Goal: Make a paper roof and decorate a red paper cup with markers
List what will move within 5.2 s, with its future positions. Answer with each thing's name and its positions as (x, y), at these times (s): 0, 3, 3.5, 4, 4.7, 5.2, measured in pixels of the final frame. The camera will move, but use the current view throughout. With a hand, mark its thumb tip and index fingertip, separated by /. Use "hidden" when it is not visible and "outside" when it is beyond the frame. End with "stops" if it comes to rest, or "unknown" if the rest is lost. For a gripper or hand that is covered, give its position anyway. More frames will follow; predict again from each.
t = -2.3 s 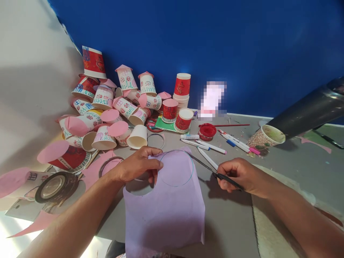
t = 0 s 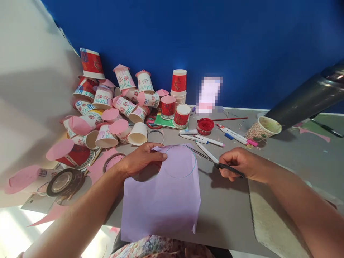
black-handled scissors: (216, 165) (208, 169) (211, 170) (215, 165) (225, 146) (224, 148)
purple paper sheet: (161, 195) hidden hidden (152, 201) (172, 183) (167, 165)
right hand: (216, 174)/(228, 177) (212, 181)/(220, 183) (213, 182)/(225, 182) (216, 175)/(222, 178) (215, 167)/(214, 158) (212, 160)/(205, 157)

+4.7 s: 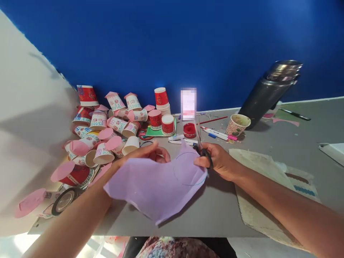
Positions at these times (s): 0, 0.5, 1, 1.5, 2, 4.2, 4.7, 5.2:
black-handled scissors: (200, 145) (199, 147) (185, 164) (183, 166) (183, 166) stops
purple paper sheet: (159, 183) (155, 169) (140, 171) (125, 173) (124, 176) (125, 159) (126, 157) (129, 156)
left hand: (172, 146)/(170, 163) (186, 179)/(194, 186) unknown
right hand: (193, 164)/(194, 157) (189, 158)/(187, 158) (186, 167)/(187, 180) (181, 174)/(190, 182) (179, 174)/(190, 182) (179, 181)/(195, 185) (182, 179)/(193, 186) (182, 179)/(195, 186)

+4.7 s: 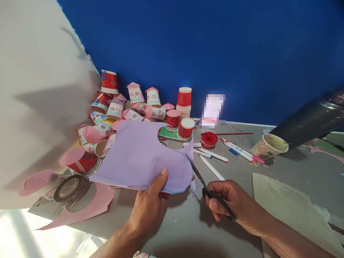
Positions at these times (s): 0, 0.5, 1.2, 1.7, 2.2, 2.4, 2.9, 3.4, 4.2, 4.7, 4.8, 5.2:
black-handled scissors: (205, 186) (205, 187) (205, 189) (204, 190) (205, 193) (205, 192) (205, 195) (206, 196) (206, 198) (205, 199) (205, 199) (206, 203)
purple paper sheet: (141, 156) (144, 157) (149, 156) (149, 155) (149, 153) (149, 153) (151, 154) (156, 154) (158, 154) (160, 156) stops
left hand: (165, 176)/(163, 173) (167, 168)/(176, 167) (167, 169)/(169, 170) unknown
right hand: (206, 203)/(211, 208) (207, 203)/(214, 210) (206, 208)/(211, 212) (205, 207)/(215, 213) (206, 211)/(212, 215) (206, 210)/(213, 216) (207, 214)/(214, 217) (205, 214)/(213, 217) (208, 218)/(217, 219) (207, 223)/(217, 220) (207, 222)/(216, 221) (208, 226)/(218, 223)

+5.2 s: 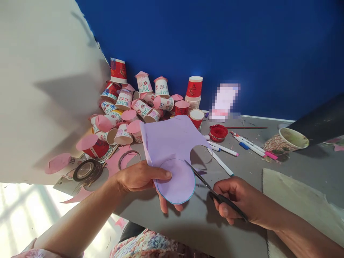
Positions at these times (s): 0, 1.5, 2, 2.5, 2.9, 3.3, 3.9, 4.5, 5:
black-handled scissors: (212, 191) (210, 188) (210, 189) (209, 191) (209, 192) (209, 193) (210, 196) stops
purple paper sheet: (171, 145) (179, 152) (179, 149) (179, 151) (180, 150) (182, 152) (187, 155) (193, 159) (198, 162)
left hand: (174, 176)/(185, 193) (179, 165)/(176, 169) (176, 167)/(176, 169) (173, 167)/(176, 168) (175, 167)/(177, 170) (175, 169)/(176, 174) (177, 174)/(177, 179) (177, 177)/(177, 181) (180, 178)/(178, 182)
right hand: (214, 211)/(223, 210) (211, 205)/(220, 208) (209, 207)/(222, 209) (209, 210)/(221, 211) (210, 209)/(221, 212) (210, 213)/(221, 213) (209, 218)/(222, 216) (210, 222)/(224, 217) (211, 223)/(225, 217)

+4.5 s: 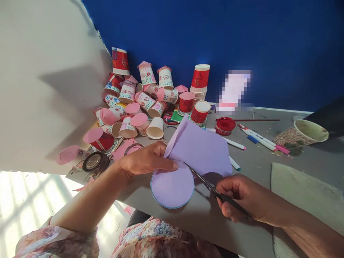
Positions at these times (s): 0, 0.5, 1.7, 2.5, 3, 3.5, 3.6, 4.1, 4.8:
black-handled scissors: (214, 190) (215, 190) (214, 168) (214, 171) (215, 172) (215, 174) (215, 174) (215, 175) (215, 178)
purple paper sheet: (198, 151) (203, 154) (210, 136) (211, 140) (211, 143) (210, 149) (210, 149) (209, 156) (209, 162)
left hand: (181, 168)/(181, 172) (184, 170)/(182, 174) (189, 128)/(176, 144) (188, 132)/(175, 145) (187, 133)/(175, 147) (188, 136)/(176, 148) (188, 136)/(175, 148) (191, 140)/(177, 152) (191, 143)/(176, 155)
right hand: (214, 212)/(229, 208) (216, 214)/(230, 209) (213, 177)/(220, 188) (211, 180)/(223, 190) (211, 183)/(226, 191) (211, 185)/(226, 192) (211, 185)/(227, 192) (211, 188)/(226, 193) (209, 190)/(226, 198)

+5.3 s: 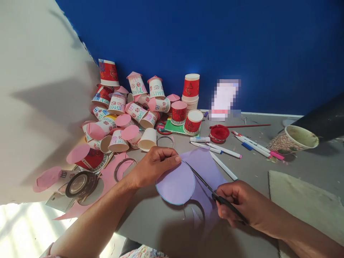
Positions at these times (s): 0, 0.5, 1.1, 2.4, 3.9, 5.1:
black-handled scissors: (213, 193) (213, 188) (214, 190) (214, 195) (214, 201) (215, 185)
purple paper sheet: (207, 179) (208, 177) (207, 180) (207, 189) stops
purple paper circle: (176, 183) (178, 174) (179, 177) (177, 185) (175, 195) (175, 196)
left hand: (184, 159)/(173, 171) (186, 157)/(180, 164) (185, 162)/(179, 170) (188, 167)/(185, 176) (189, 180)/(178, 190) (190, 177)/(186, 187)
right hand: (210, 212)/(229, 214) (209, 204)/(228, 209) (209, 208)/(225, 212) (211, 213)/(227, 215) (211, 216)/(230, 218) (207, 202)/(224, 202)

